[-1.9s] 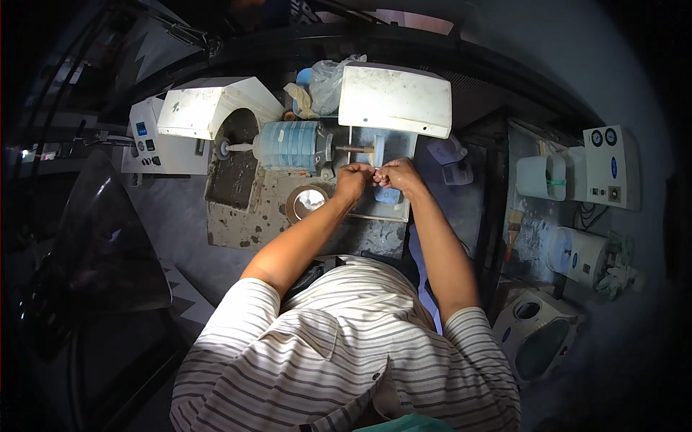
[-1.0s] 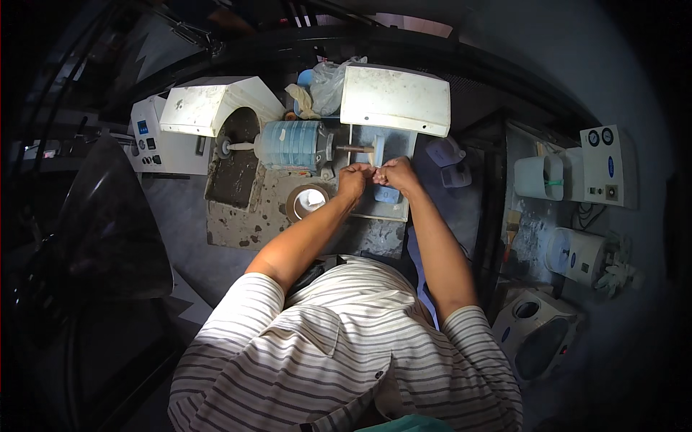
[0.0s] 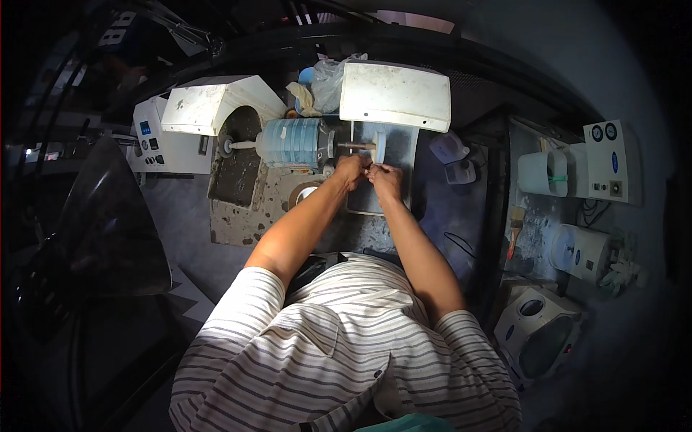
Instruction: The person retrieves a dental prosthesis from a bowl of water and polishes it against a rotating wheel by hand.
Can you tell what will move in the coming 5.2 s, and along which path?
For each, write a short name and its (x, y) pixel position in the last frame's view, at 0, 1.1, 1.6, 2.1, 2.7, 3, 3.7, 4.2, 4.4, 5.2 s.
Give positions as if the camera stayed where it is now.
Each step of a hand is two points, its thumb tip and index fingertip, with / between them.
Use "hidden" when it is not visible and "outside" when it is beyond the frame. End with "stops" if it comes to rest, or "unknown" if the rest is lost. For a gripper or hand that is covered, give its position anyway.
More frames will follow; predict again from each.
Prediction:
right hand: (372, 164)/(369, 165) (390, 164)/(386, 164) (383, 170)/(382, 172) (391, 169)/(385, 166) (389, 166)/(386, 167) (384, 167)/(381, 165) (386, 168)/(385, 167) (389, 165)/(385, 165) (391, 162)/(389, 163) (385, 165)/(384, 166)

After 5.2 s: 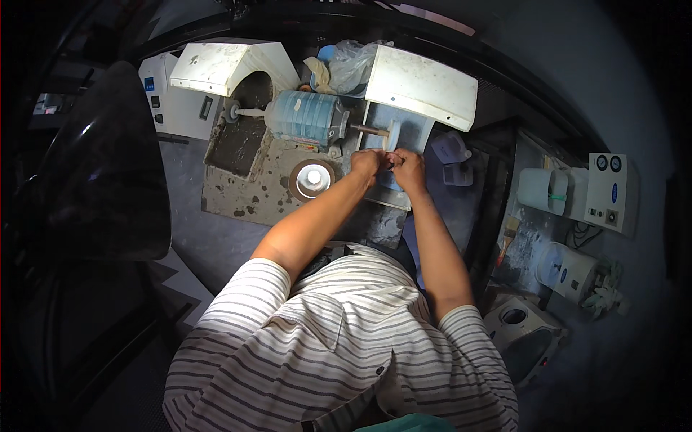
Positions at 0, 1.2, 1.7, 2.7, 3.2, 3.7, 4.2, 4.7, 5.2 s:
left hand: (381, 152)/(384, 151) (378, 147)/(379, 147) (382, 151)/(382, 150) (382, 152)/(384, 150) (380, 151)/(380, 150) (382, 151)/(383, 149) (379, 150)/(379, 148) (380, 151)/(379, 148) (368, 151)/(368, 148)

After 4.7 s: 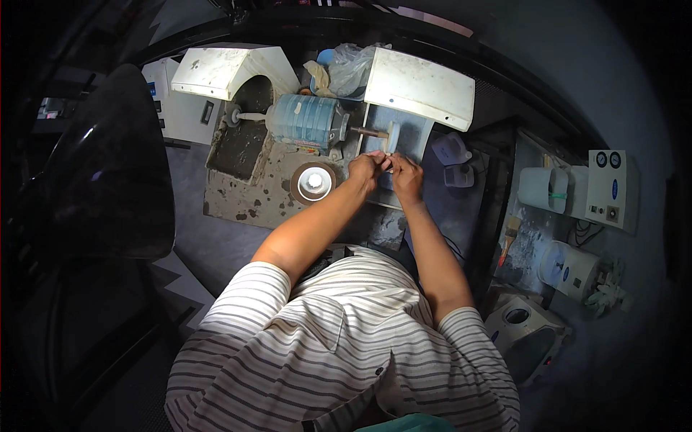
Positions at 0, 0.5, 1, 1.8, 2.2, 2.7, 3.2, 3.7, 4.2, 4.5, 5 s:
small pink and white dental prosthesis: (387, 156) (379, 156) (371, 170) (370, 177) (378, 175) (391, 155) (386, 156) stops
left hand: (381, 153)/(381, 150) (369, 153)/(369, 150) (361, 165)/(359, 163) (362, 174)/(360, 169) (370, 172)/(371, 171) (387, 155)/(389, 157) (380, 152)/(383, 155) stops
right hand: (397, 158)/(396, 157) (387, 166)/(390, 161) (376, 181)/(381, 175) (373, 190)/(380, 182) (384, 185)/(387, 181) (394, 154)/(393, 158) (389, 155)/(388, 160) (391, 160)/(388, 162) (392, 158)/(391, 157) (386, 162)/(385, 161) (386, 158)/(380, 161)

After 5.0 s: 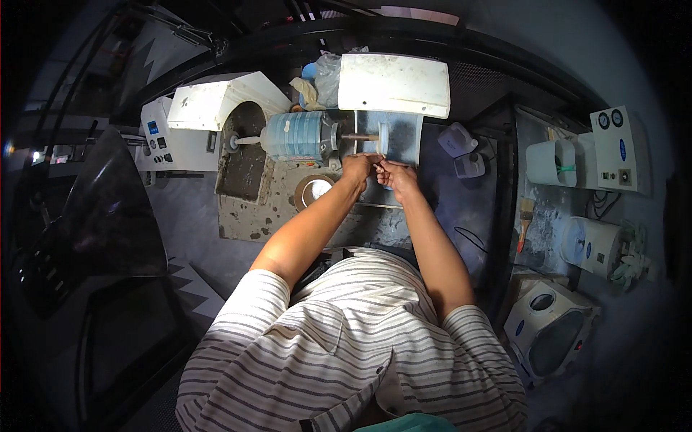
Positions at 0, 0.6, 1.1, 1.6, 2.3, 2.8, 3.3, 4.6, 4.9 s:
left hand: (380, 156)/(380, 156) (373, 156)/(376, 155) (374, 154)/(376, 156) (374, 162)/(374, 163) (370, 151)/(369, 152) (374, 149)/(372, 151) (373, 150)/(371, 148) (369, 152)/(367, 152) (363, 165)/(367, 155)
right hand: (383, 161)/(379, 164) (380, 160)/(373, 162) (377, 157)/(373, 161) (375, 172)/(375, 165) (382, 157)/(380, 156) (388, 152)/(389, 150) (387, 152)/(384, 152) (381, 156)/(377, 157) (381, 159)/(377, 158)

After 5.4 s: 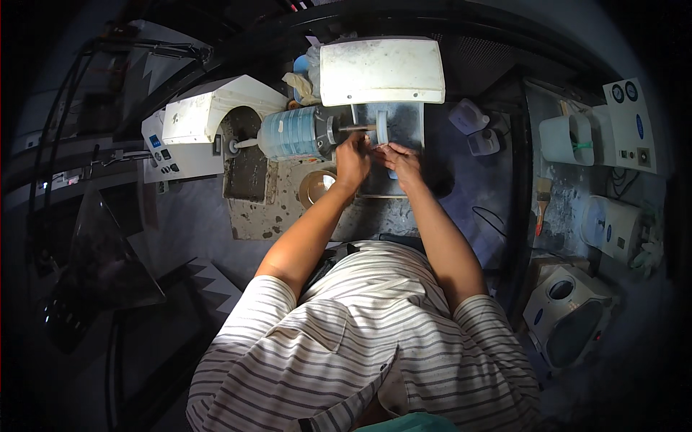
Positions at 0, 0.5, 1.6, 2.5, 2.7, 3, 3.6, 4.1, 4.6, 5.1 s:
left hand: (365, 143)/(365, 137) (373, 142)/(371, 140) (365, 153)/(367, 155) (372, 141)/(371, 135) (373, 142)/(372, 138) (374, 140)/(373, 141) (368, 151)/(370, 144) (362, 147)/(364, 142) (371, 140)/(368, 139) (374, 142)/(370, 145)
right hand: (386, 146)/(380, 147) (388, 141)/(387, 141) (384, 146)/(382, 145) (392, 140)/(390, 139) (394, 135)/(393, 133) (392, 137)/(391, 136) (388, 146)/(384, 145) (384, 146)/(380, 145) (388, 141)/(385, 141) (392, 139)/(387, 141)

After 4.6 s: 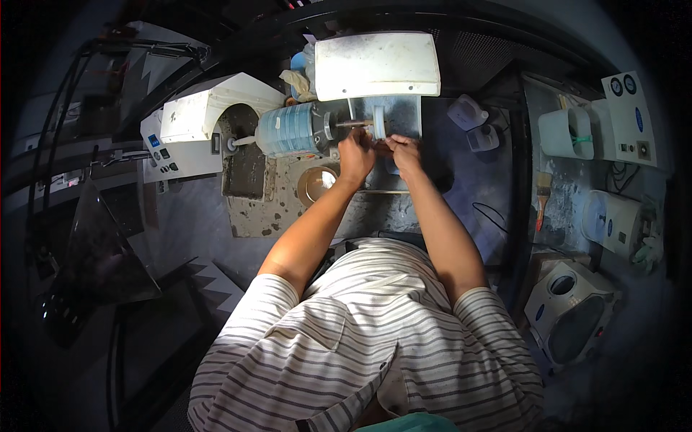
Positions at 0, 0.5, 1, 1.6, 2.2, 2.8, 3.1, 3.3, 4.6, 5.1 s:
left hand: (369, 135)/(367, 135) (372, 137)/(368, 140) (364, 139)/(367, 134) (373, 139)/(373, 138) (374, 133)/(378, 137) (376, 131)/(380, 133) (374, 132)/(379, 132) (374, 133)/(379, 133) (376, 155)/(376, 153) (382, 141)/(383, 144)
right hand: (386, 137)/(383, 137) (390, 135)/(385, 136) (385, 141)/(381, 141) (394, 135)/(392, 132) (398, 129)/(396, 131) (400, 121)/(398, 126) (399, 122)/(397, 127) (401, 123)/(398, 128) (391, 159)/(389, 155) (391, 139)/(388, 142)

